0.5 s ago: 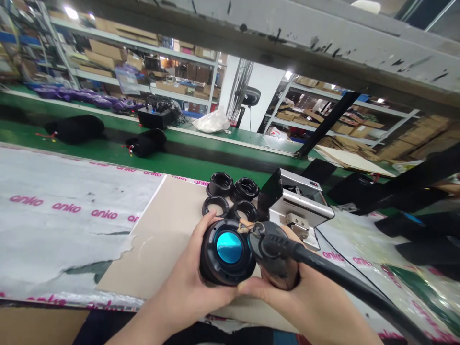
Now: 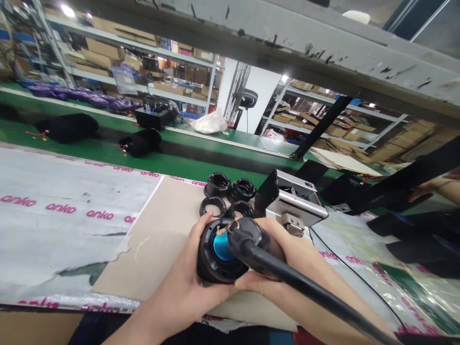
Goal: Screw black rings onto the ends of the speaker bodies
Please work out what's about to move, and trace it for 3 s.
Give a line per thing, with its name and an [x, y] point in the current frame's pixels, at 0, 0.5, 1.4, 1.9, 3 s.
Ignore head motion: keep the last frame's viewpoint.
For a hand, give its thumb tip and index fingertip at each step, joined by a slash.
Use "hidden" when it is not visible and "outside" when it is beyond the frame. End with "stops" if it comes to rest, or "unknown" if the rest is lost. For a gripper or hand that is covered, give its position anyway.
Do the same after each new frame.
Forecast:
black corded electric screwdriver: [256, 246] [262, 243] [275, 244] [257, 244] outside
left hand: [237, 283]/[210, 214] [238, 281]/[211, 215] [244, 281]/[208, 201] [246, 292]/[209, 203] [252, 265]/[225, 219]
right hand: [246, 278]/[240, 247] [239, 271]/[240, 238] [237, 279]/[247, 239] [238, 274]/[231, 226] outside/[406, 202]

